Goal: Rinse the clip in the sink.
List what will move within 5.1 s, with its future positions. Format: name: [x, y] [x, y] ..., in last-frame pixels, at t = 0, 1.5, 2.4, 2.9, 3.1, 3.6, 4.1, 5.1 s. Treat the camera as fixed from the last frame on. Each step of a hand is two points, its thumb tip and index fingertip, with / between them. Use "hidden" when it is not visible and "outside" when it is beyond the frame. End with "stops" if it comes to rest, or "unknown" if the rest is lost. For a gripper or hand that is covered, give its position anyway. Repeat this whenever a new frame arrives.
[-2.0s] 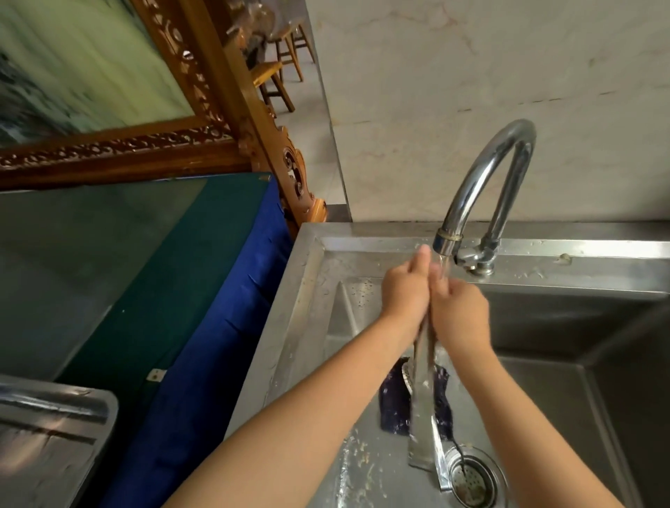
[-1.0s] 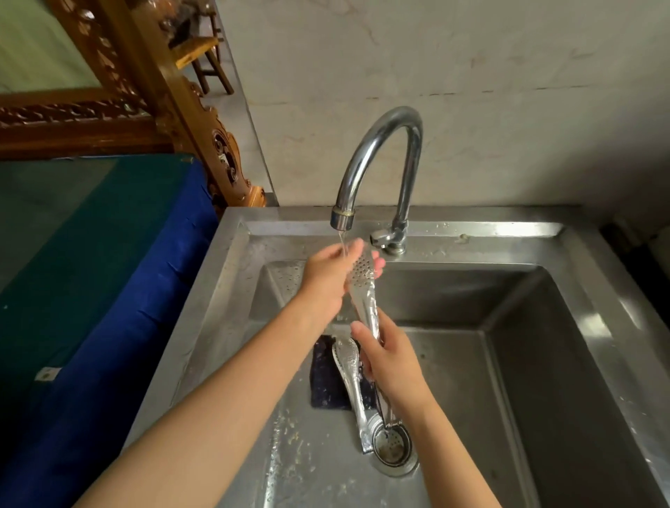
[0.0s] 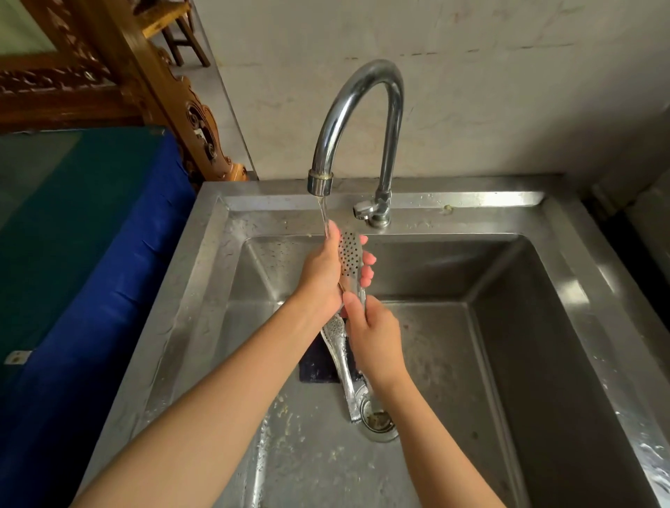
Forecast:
perforated steel tongs: [354, 288] [339, 273] [316, 319] [344, 294] [341, 294] [330, 288] [329, 298] [337, 305]
perforated steel tongs: [343, 367] [344, 374] [356, 314] [362, 287] [355, 285] [338, 294] [345, 308] [349, 309]
left hand: [338, 221]/[368, 242] [350, 276]/[351, 294] [334, 312]/[339, 317] [351, 277]/[376, 295] [355, 270]/[333, 266] [329, 212]/[345, 208] [336, 199]/[340, 203] [307, 206]/[337, 212]
right hand: [348, 291]/[353, 323] [353, 388]/[357, 394] [364, 346]/[359, 336] [356, 327]/[356, 310] [353, 327]/[361, 350] [335, 321]/[343, 347] [342, 199]/[340, 216] [318, 198]/[317, 194]

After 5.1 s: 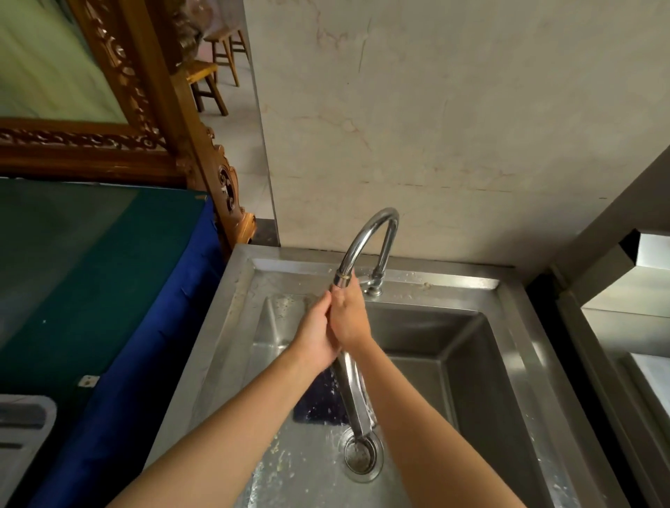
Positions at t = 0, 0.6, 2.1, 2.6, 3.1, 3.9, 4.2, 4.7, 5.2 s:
perforated steel tongs: [343, 361] [327, 365] [344, 340] [334, 338] [329, 365] [315, 355] [309, 359] [311, 349] [313, 370]
perforated steel tongs: [355, 367] [343, 368] [349, 339] [349, 343] [342, 363] [326, 353] [319, 357] [327, 352] [323, 369]
left hand: [330, 290]/[348, 292] [333, 288]/[351, 294] [342, 293]/[346, 291] [343, 291]/[343, 311] [333, 317]/[350, 349] [315, 315]/[328, 350] [312, 318]/[327, 346] [298, 295]/[316, 333] [309, 314]/[317, 351]
right hand: [337, 283]/[334, 276] [340, 289]/[334, 282] [339, 351]/[340, 364] [339, 363]/[344, 345] [341, 354]/[322, 366] [322, 347]/[296, 378] [304, 369]/[304, 382] [334, 338]/[310, 349] [329, 361]/[308, 386]

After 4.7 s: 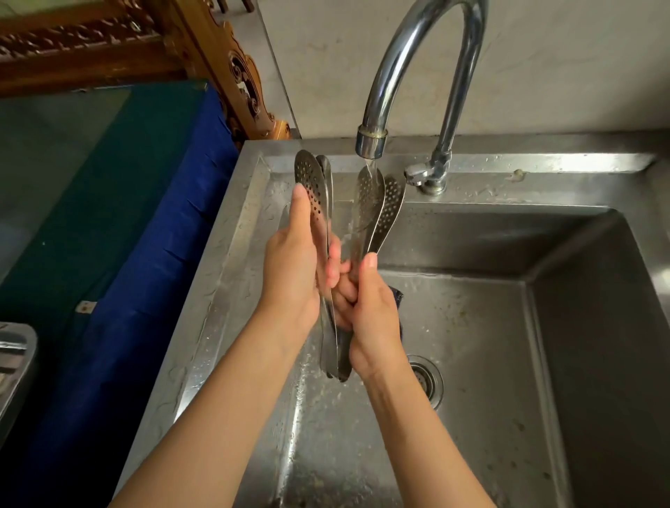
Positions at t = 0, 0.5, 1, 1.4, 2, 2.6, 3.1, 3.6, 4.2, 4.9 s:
perforated steel tongs: [330, 267] [332, 297] [329, 283] [334, 239] [352, 214] [352, 200] [357, 241] [364, 256] [378, 262] [399, 253]
perforated steel tongs: [354, 270] [347, 295] [344, 285] [352, 243] [370, 217] [365, 199] [363, 226] [376, 254] [388, 258] [405, 252]
left hand: [299, 181]/[331, 241] [319, 211]/[337, 269] [316, 201]/[338, 250] [305, 173]/[347, 218] [308, 153]/[348, 180] [295, 148]/[328, 172] [361, 214]/[371, 227] [385, 238]/[391, 246] [378, 178]/[391, 208] [383, 153]/[419, 194]
right hand: [367, 252]/[334, 267] [361, 283]/[324, 319] [361, 273]/[325, 294] [355, 225]/[325, 223] [373, 195]/[357, 196] [370, 247]/[369, 268] [371, 267]/[384, 253] [373, 305]/[369, 299] [386, 316]/[389, 320] [397, 315]/[404, 319]

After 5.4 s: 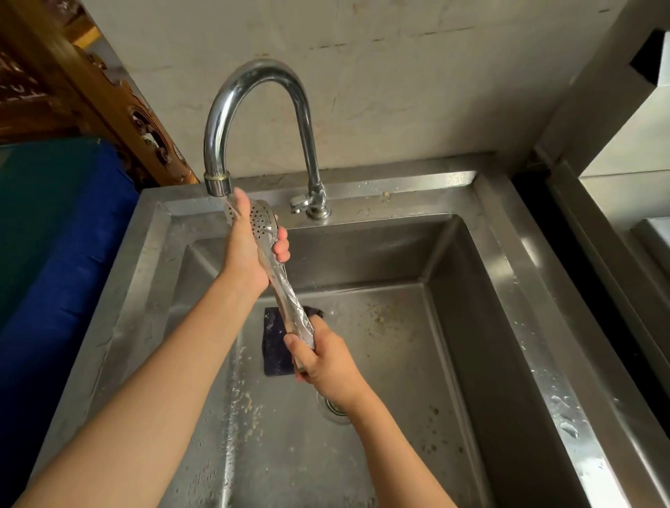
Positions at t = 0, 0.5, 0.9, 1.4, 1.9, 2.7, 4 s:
perforated steel tongs: [277, 278] [245, 247] [229, 242] [273, 300] [267, 276] [198, 194] [278, 362]
perforated steel tongs: [283, 275] [248, 245] [230, 240] [278, 296] [271, 272] [204, 183] [286, 364]
left hand: [240, 187]/[278, 215] [244, 201]/[245, 201] [228, 205]/[227, 200] [290, 265]/[281, 279] [281, 234]/[276, 250] [204, 151]/[201, 183] [299, 327]/[297, 344]
right hand: [285, 337]/[295, 341] [265, 300]/[278, 304] [254, 296]/[264, 301] [290, 348]/[308, 344] [270, 336]/[281, 342] [266, 226]/[234, 238] [269, 383]/[276, 375]

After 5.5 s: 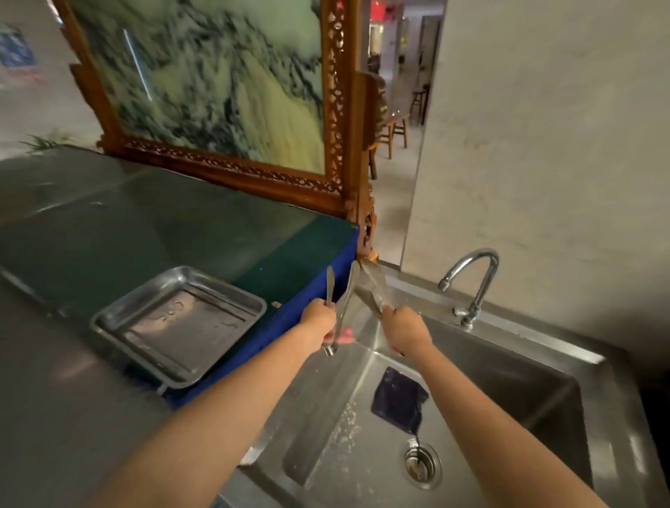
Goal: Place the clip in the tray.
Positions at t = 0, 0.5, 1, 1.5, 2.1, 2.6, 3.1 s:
perforated steel tongs: [337, 309] [286, 351] [155, 326] [125, 311] [158, 292] [168, 313] [168, 344]
perforated steel tongs: [383, 304] [364, 308] [228, 293] [207, 308] [207, 300] stops
left hand: [334, 308]/[336, 310] [309, 349]/[298, 352] [160, 320]/[168, 343] [126, 303]/[136, 310] [159, 291]/[183, 298] [172, 309]/[181, 321] [148, 336]/[152, 334]
right hand: [388, 315]/[390, 320] [378, 321]/[381, 313] [242, 303]/[256, 296] [221, 313]/[232, 300] [160, 306]/[158, 320] [173, 324]/[177, 324] [185, 353]/[200, 342]

